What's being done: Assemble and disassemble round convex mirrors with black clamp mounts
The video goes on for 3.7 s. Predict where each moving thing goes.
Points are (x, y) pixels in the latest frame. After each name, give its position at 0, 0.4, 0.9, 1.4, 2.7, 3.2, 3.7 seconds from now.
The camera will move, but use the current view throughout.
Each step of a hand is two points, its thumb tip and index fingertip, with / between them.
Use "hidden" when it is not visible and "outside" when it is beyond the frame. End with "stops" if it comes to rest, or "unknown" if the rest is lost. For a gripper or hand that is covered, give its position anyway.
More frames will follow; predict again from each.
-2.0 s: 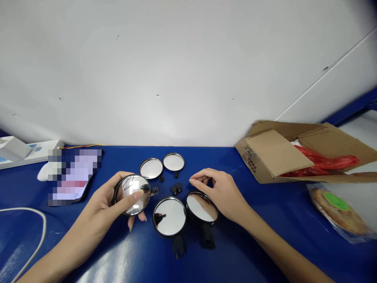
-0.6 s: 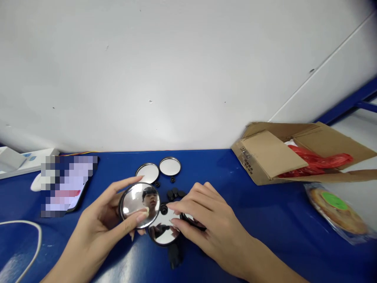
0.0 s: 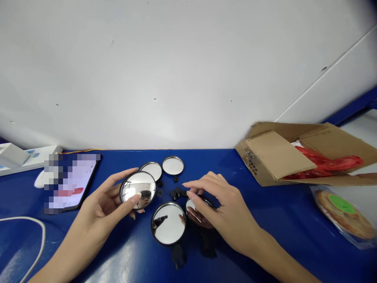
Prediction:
round convex mirror: (138, 190) (155, 204) (196, 161) (198, 166) stops
left hand: (144, 191)/(137, 170) (155, 214)/(152, 175) (146, 198)/(144, 173) (145, 197)/(142, 181) (147, 206)/(149, 195) (152, 240)/(163, 205) (160, 240)/(165, 197)
right hand: (191, 190)/(184, 191) (177, 214)/(178, 212) (202, 169)/(204, 177) (194, 173)/(202, 185) (196, 181)/(192, 178) (198, 176)/(195, 176) (203, 173)/(196, 175)

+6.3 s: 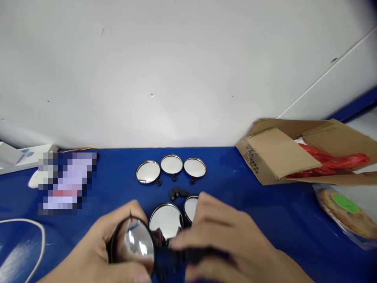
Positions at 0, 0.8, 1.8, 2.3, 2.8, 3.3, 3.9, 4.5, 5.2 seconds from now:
round convex mirror: (133, 248) (136, 209) (152, 232) (197, 163) (197, 167) stops
round convex mirror: (166, 221) (166, 221) (166, 221) (166, 221) (166, 221) (166, 221) (166, 227) (165, 235) (164, 235)
black clamp mount: (191, 255) (198, 184) (181, 186) stops
left hand: (156, 276)/(140, 250) (148, 202)/(146, 197) (163, 247)/(161, 188) (156, 223)/(156, 184) (156, 228)/(156, 188) (157, 225)/(157, 197) (161, 240)/(163, 201) (154, 253)/(162, 200) (160, 258)/(165, 203)
right hand: (181, 257)/(172, 248) (195, 184)/(188, 180) (173, 243)/(178, 233) (205, 172)/(210, 180) (197, 174)/(207, 185) (195, 173)/(205, 188) (205, 170)/(202, 187) (206, 172)/(204, 188) (195, 192)/(203, 203)

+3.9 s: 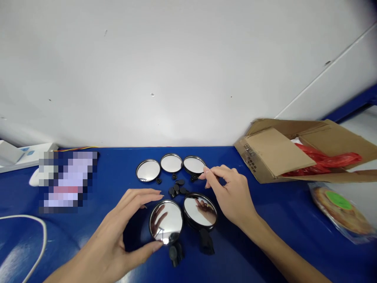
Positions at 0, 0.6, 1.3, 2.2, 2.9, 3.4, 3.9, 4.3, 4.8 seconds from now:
round convex mirror: (166, 222) (165, 230) (164, 230) (160, 220) (154, 228) (147, 239) (138, 254) (131, 221) (135, 220)
black clamp mount: (174, 254) (176, 262) (174, 261) (178, 247) (174, 244) (175, 240) (199, 205) (191, 191) (175, 203)
left hand: (161, 235)/(163, 198) (154, 249)/(162, 197) (160, 252)/(165, 200) (159, 239)/(149, 196) (151, 231)/(162, 205) unknown
right hand: (204, 168)/(201, 184) (205, 169)/(203, 185) (194, 189)/(202, 200) (171, 256)/(185, 230) (176, 229)/(180, 239) (175, 247)/(183, 269) (191, 205)/(191, 211) (188, 193)/(185, 193) (188, 190)/(185, 197)

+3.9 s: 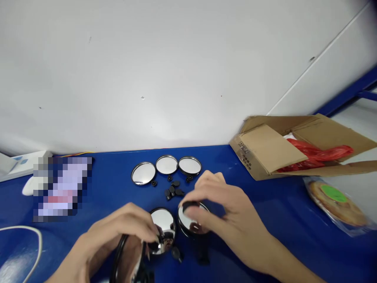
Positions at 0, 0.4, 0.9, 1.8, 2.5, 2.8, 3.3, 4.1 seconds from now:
round convex mirror: (128, 260) (122, 227) (127, 226) (141, 247) (191, 162) stops
round convex mirror: (161, 230) (161, 230) (161, 230) (161, 230) (161, 230) (161, 230) (153, 238) (144, 226)
black clamp mount: (191, 206) (186, 192) (170, 206) stops
black clamp mount: (177, 254) (177, 254) (177, 254) (177, 254) (177, 254) (177, 254) (176, 258) (173, 237)
left hand: outside/(152, 241) (138, 226)/(135, 192) (141, 225)/(137, 195) (155, 256)/(156, 215) (151, 251)/(155, 198) (152, 250)/(156, 199) (153, 250)/(158, 201) (153, 240)/(139, 204)
right hand: (182, 207)/(184, 213) (183, 194)/(180, 194) (183, 191)/(180, 199) (161, 252)/(166, 245) (199, 169)/(203, 175) (194, 172)/(201, 179) (189, 176)/(197, 179) (166, 246)/(175, 233)

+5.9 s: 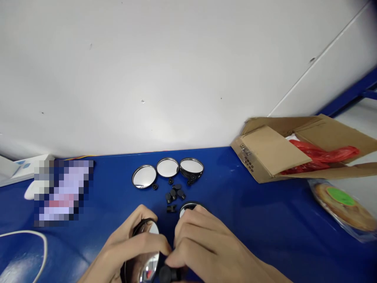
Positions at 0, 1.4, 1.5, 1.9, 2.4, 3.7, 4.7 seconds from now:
round convex mirror: (143, 253) (138, 235) (137, 237) (136, 259) (161, 173) (168, 168) (168, 168)
round convex mirror: (190, 209) (190, 209) (190, 209) (190, 209) (190, 209) (190, 209) (180, 244)
black clamp mount: (169, 274) (175, 205) (175, 204) (175, 204) hidden hidden hidden
black clamp mount: (204, 260) (204, 260) (204, 260) (204, 260) (204, 260) (204, 260) (185, 280)
left hand: (160, 270)/(167, 257) (138, 243)/(153, 209) (141, 244)/(154, 209) (153, 271)/(166, 226) (147, 224)/(144, 188) (142, 216)/(143, 199) (139, 213)/(136, 192)
right hand: (168, 282)/(179, 270) (181, 207)/(177, 208) (178, 227)/(169, 222) (162, 271)/(152, 280) (174, 184)/(170, 183) (178, 204)/(176, 193) outside/(172, 229)

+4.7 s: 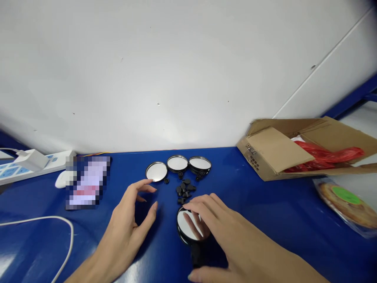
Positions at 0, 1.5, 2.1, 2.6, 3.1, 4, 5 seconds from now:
round convex mirror: (193, 224) (167, 231) (162, 227) (156, 235) (147, 231) (147, 202) (182, 162)
round convex mirror: (190, 238) hidden (168, 236) stops
black clamp mount: (197, 255) (189, 242) (189, 226) (182, 239) (205, 225) (191, 188) hidden
left hand: (155, 201)/(151, 183) (168, 255)/(175, 200) (167, 250)/(171, 203) (169, 243)/(181, 220) (163, 243)/(171, 220) (159, 205)/(153, 182) (155, 207)/(147, 174)
right hand: (191, 280)/(184, 214) (191, 247)/(196, 239) (187, 231)/(188, 229) (175, 253)/(186, 242) (187, 227)/(191, 237) (196, 191)/(193, 187) (194, 179)/(184, 173)

